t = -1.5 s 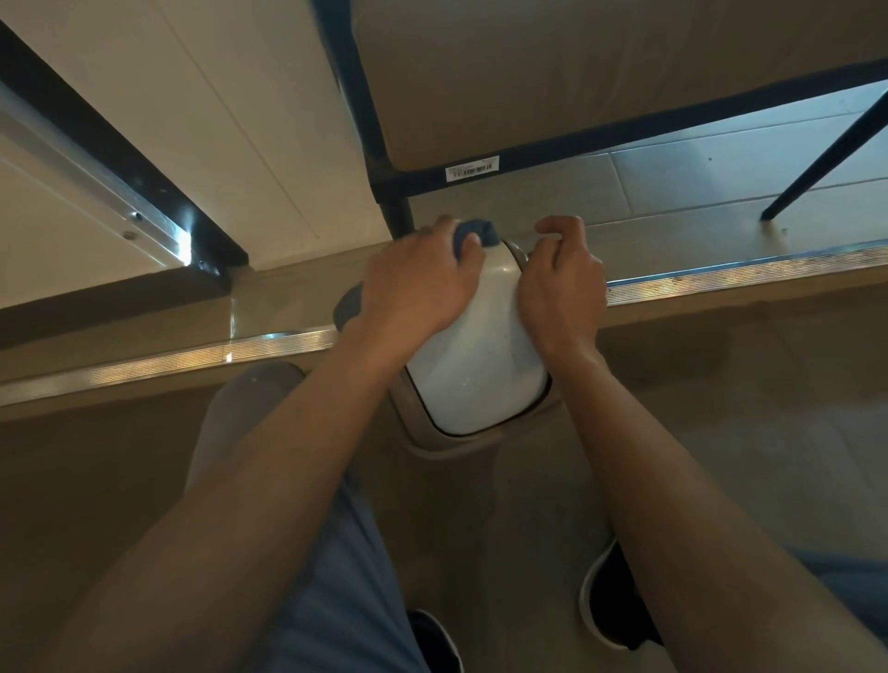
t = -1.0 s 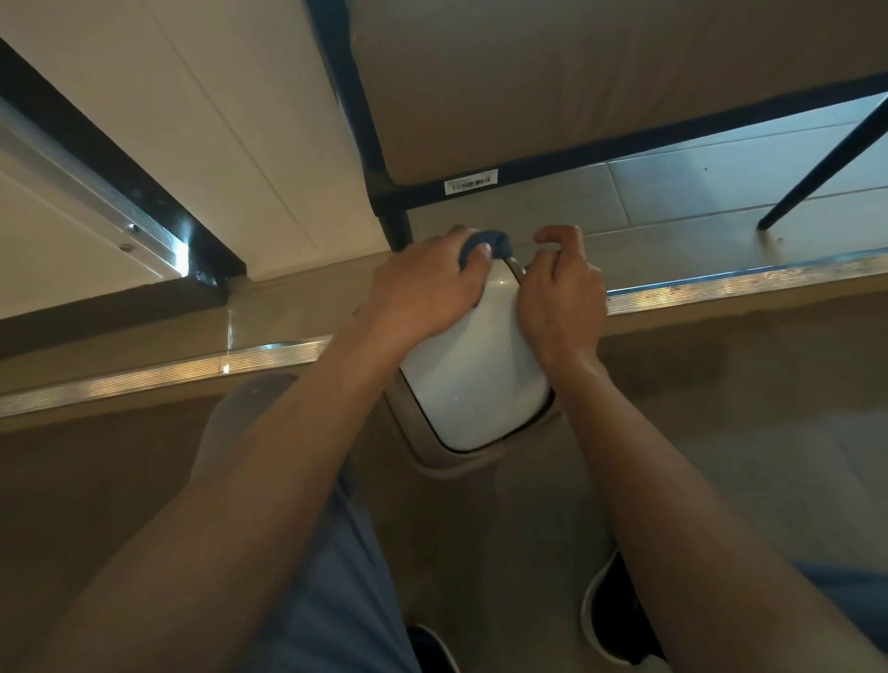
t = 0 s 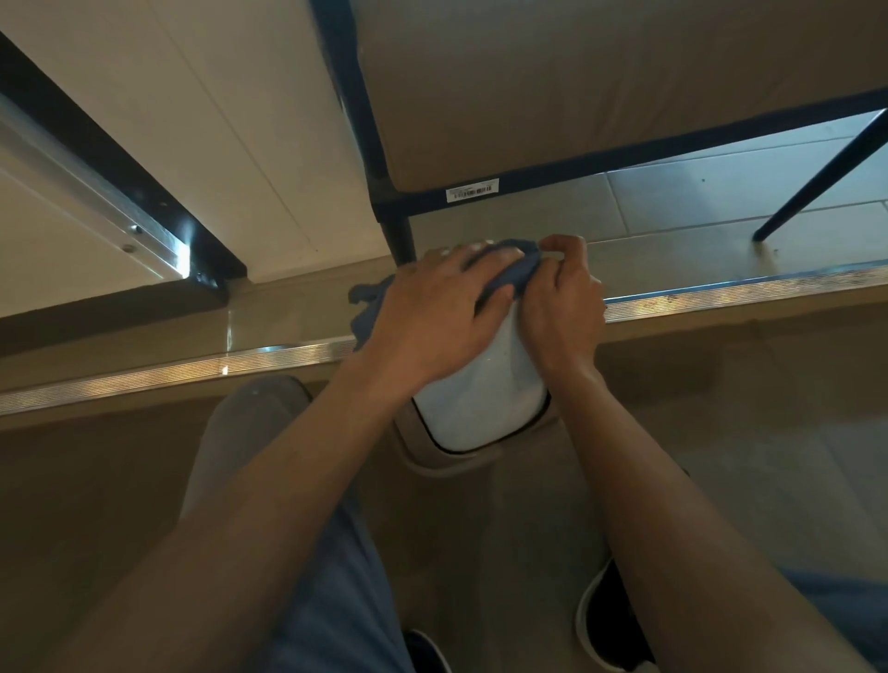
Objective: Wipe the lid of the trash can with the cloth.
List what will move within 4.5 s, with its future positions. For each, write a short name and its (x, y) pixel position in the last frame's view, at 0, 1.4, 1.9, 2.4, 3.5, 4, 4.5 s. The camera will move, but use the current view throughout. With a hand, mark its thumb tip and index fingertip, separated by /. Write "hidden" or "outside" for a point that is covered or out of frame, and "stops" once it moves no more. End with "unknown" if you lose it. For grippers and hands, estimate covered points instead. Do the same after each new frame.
blue cloth: (488, 275) (468, 279) (460, 285) (475, 287) (437, 310) (446, 301) (445, 288)
left hand: (505, 285)/(508, 247) (482, 278)/(481, 241) (476, 284)/(475, 249) (496, 298)/(503, 259) (438, 330)/(447, 290) (449, 314)/(455, 274) (447, 297)/(449, 263)
right hand: (553, 256)/(545, 244) (543, 261)/(524, 264) (523, 245)/(491, 271) (534, 279)/(523, 278) (527, 293)/(520, 282) (533, 281)/(521, 268) (539, 284)/(528, 269)

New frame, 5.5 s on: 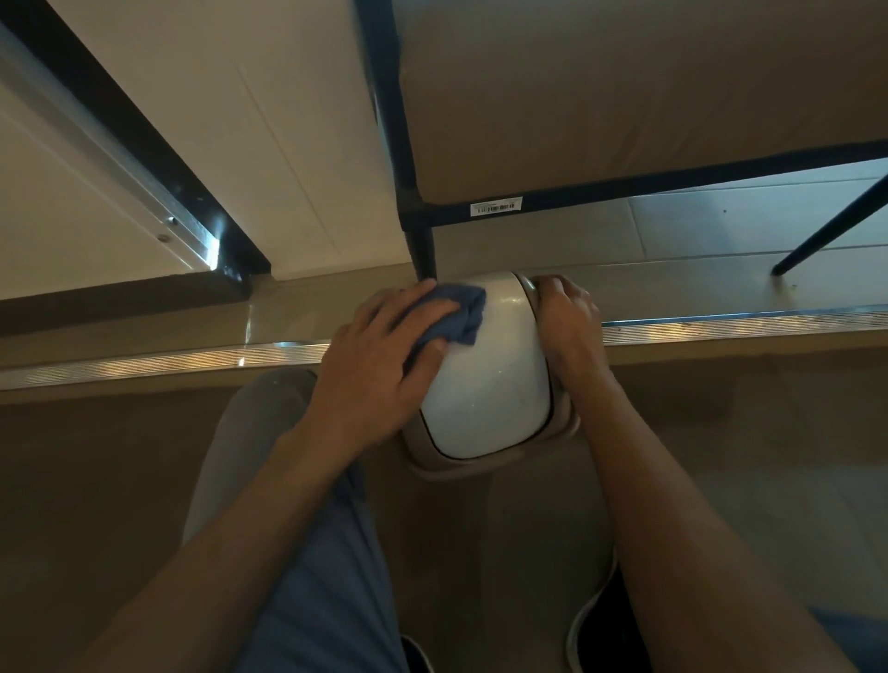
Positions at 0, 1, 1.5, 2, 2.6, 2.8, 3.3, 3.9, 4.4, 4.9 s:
blue cloth: (436, 319) (406, 354) (426, 375) (420, 375) (417, 334) (405, 314) (378, 322) (371, 337) (375, 351) (410, 348)
small trash can with white lid: (481, 368) (461, 369) (459, 362) (454, 359) (462, 369) (461, 370) (458, 367) stops
left hand: (436, 339)/(442, 302) (431, 391)/(419, 339) (452, 420)/(476, 389) (446, 430)/(475, 399) (416, 345)/(418, 312) (406, 280)/(408, 259) (365, 299)/(372, 289) (348, 309)/(357, 305) (359, 333)/(363, 319) (426, 375)/(397, 324)
right hand: (549, 284)/(516, 292) (494, 272)/(480, 276) (494, 275)/(482, 282) (494, 270)/(484, 281) (497, 275)/(486, 286) (499, 276)/(484, 284) (502, 277)/(485, 286) stops

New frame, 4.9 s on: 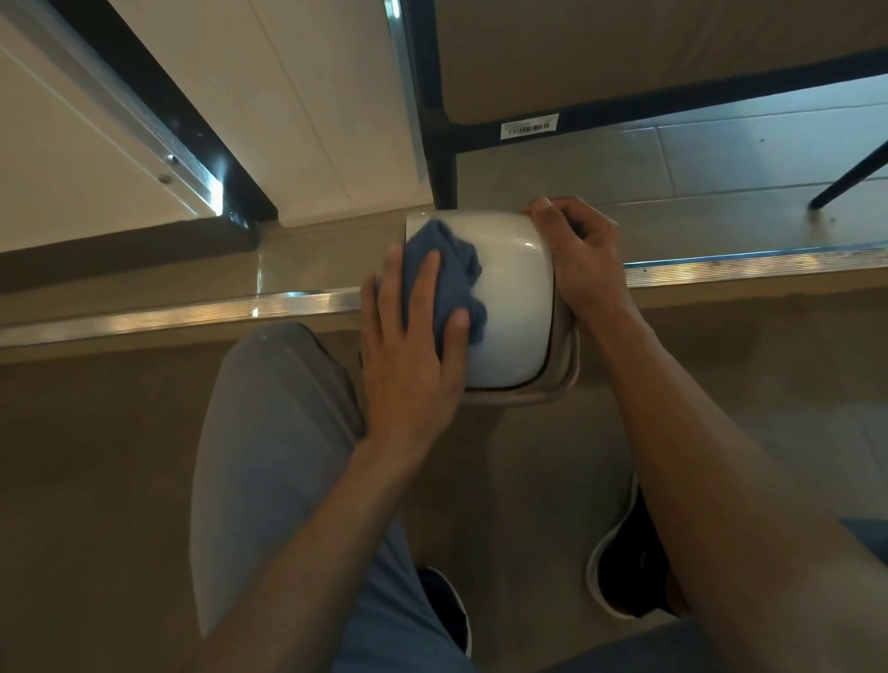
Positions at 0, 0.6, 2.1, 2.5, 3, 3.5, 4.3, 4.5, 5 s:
blue cloth: (441, 284) (442, 256) (436, 247) (436, 267) (447, 286) (445, 289) (411, 282) (447, 279) (440, 275)
small trash can with white lid: (483, 301) (480, 307) (480, 310) (481, 323) (472, 313) (474, 313) (464, 316) stops
left hand: (459, 312)/(427, 259) (438, 246)/(419, 212) (430, 232)/(428, 204) (429, 244)/(433, 214) (530, 200)/(530, 193) (512, 205)/(511, 194) (450, 205)/(454, 216) (520, 199)/(521, 195) (504, 201)/(497, 200)
right hand: (537, 209)/(525, 219) (532, 207)/(519, 223) (559, 211)/(549, 220) (535, 236)/(529, 224) (553, 236)/(544, 225) (558, 236)/(545, 224) (547, 228)/(544, 226) (549, 227)/(544, 232) (554, 223)/(548, 232)

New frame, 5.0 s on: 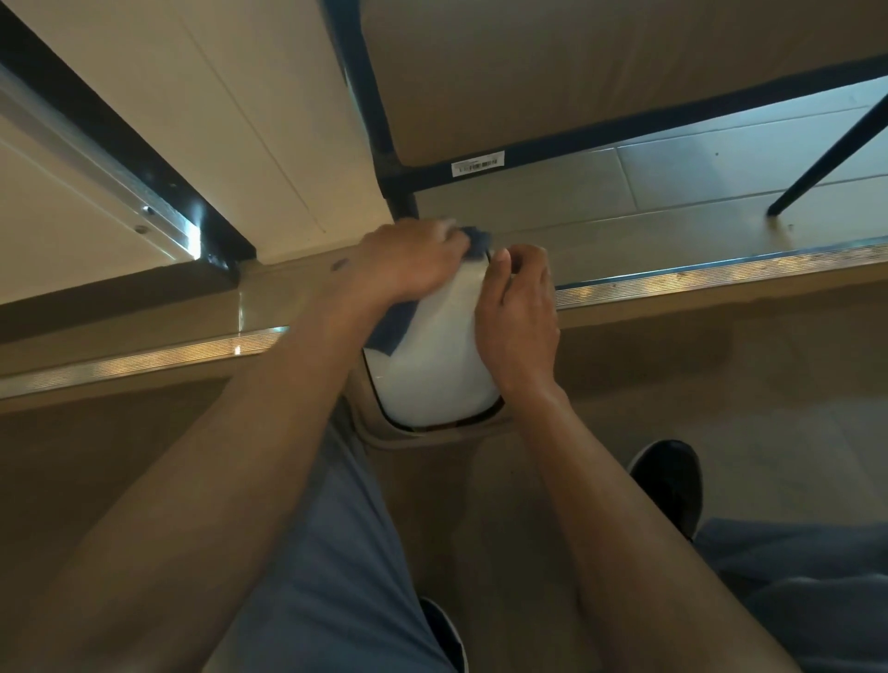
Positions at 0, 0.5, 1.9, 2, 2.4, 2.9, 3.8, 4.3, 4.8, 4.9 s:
blue cloth: (405, 305) (380, 312) (404, 290) (378, 301) (395, 294) (378, 308) (375, 266) (506, 250) (625, 277) (639, 267)
left hand: (459, 232)/(457, 230) (432, 232)/(437, 227) (406, 268)/(408, 243) (381, 258)/(387, 255) (396, 276)/(400, 249) (380, 280)/(383, 255) (360, 218)/(367, 197) (536, 225)/(518, 180) (418, 264)/(411, 241) (412, 275)/(408, 257)
right hand: (504, 252)/(502, 260) (500, 253)/(500, 255) (486, 255)/(495, 242) (487, 256)/(496, 241) (487, 258)/(494, 245) (488, 255)/(497, 244) (507, 250)/(514, 243) (534, 160)/(489, 187) (641, 174)/(619, 201) (655, 165)/(633, 201)

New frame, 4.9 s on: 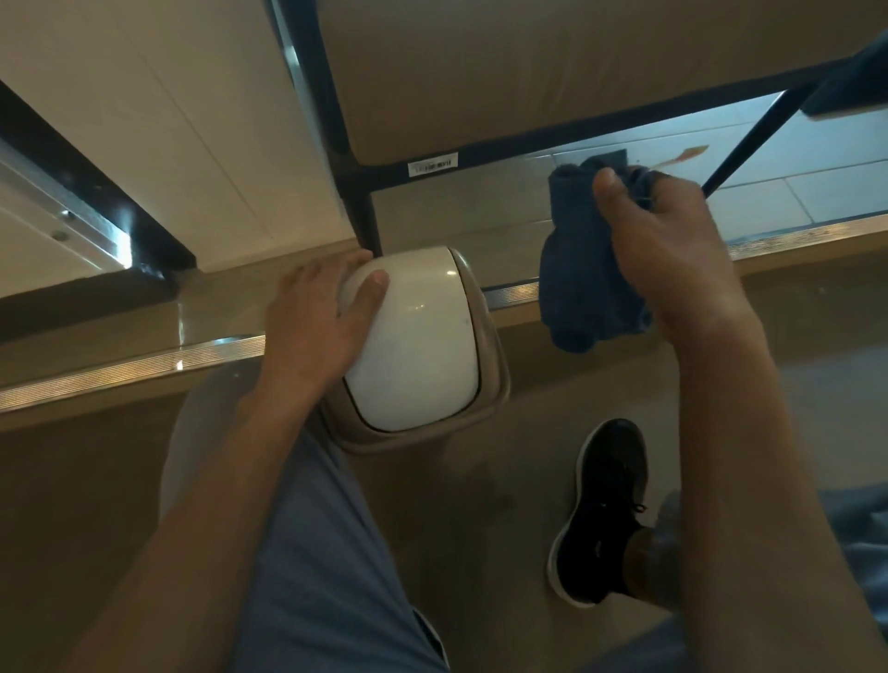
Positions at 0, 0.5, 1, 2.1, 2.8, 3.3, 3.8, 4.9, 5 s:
blue cloth: (591, 255) (455, 282) (473, 311) (476, 272) (476, 271) (492, 315) (486, 299) (468, 249) (488, 288)
left hand: (378, 271)/(371, 255) (371, 273)/(365, 256) (367, 271)/(362, 257) (359, 271)/(367, 254) (357, 268)/(366, 251) (349, 264)/(365, 253) (348, 262)/(362, 247) (355, 264)/(365, 248) (355, 264)/(367, 249)
right hand: (600, 163)/(582, 196) (424, 288)/(450, 244) (478, 330)/(504, 295) (495, 269)/(479, 268) (485, 268)/(471, 267) (491, 336)/(482, 325) (491, 315)/(481, 299) (478, 257)/(469, 246) (493, 301)/(477, 293)

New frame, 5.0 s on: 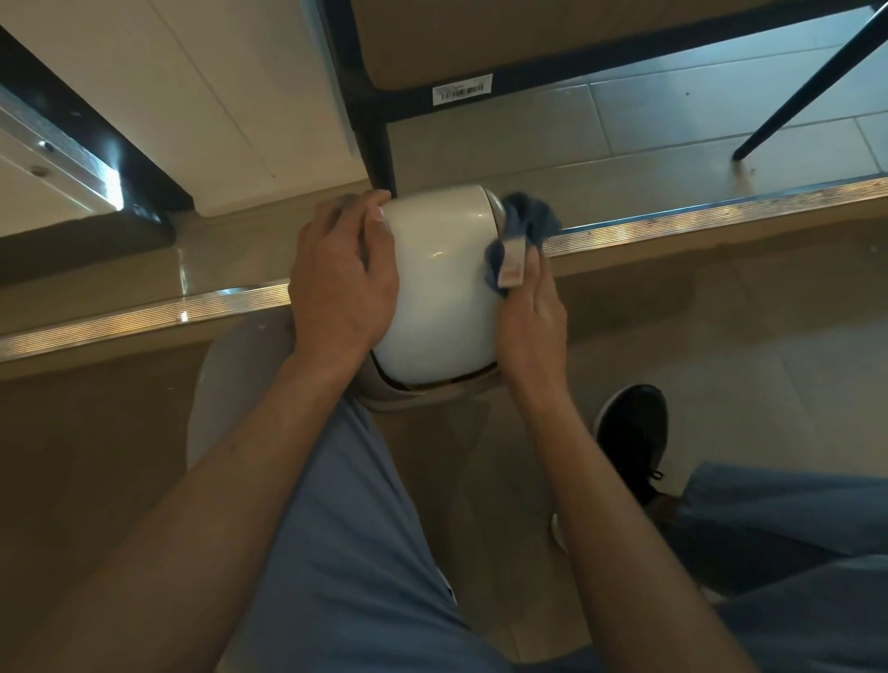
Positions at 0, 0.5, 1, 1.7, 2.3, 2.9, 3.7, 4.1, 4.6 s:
blue cloth: (519, 241) (476, 222) (508, 249) (530, 241) (547, 300) (513, 373) (532, 360) (551, 331) (529, 225)
small trash can with white lid: (433, 287) (428, 290) (431, 285) (442, 289) (444, 285) (445, 285) (453, 291) stops
left hand: (371, 210)/(382, 194) (374, 213)/(382, 194) (368, 212)/(378, 192) (374, 214)/(383, 192) (370, 212)/(378, 192) (373, 217)/(379, 196) (379, 229)/(381, 203) stops
right hand: (525, 257)/(506, 247) (460, 230)/(510, 194) (493, 272)/(526, 246) (533, 268)/(504, 270) (540, 329)/(519, 331) (532, 376)/(526, 369) (541, 370)/(540, 362) (550, 279)/(546, 298) (514, 206)/(505, 227)

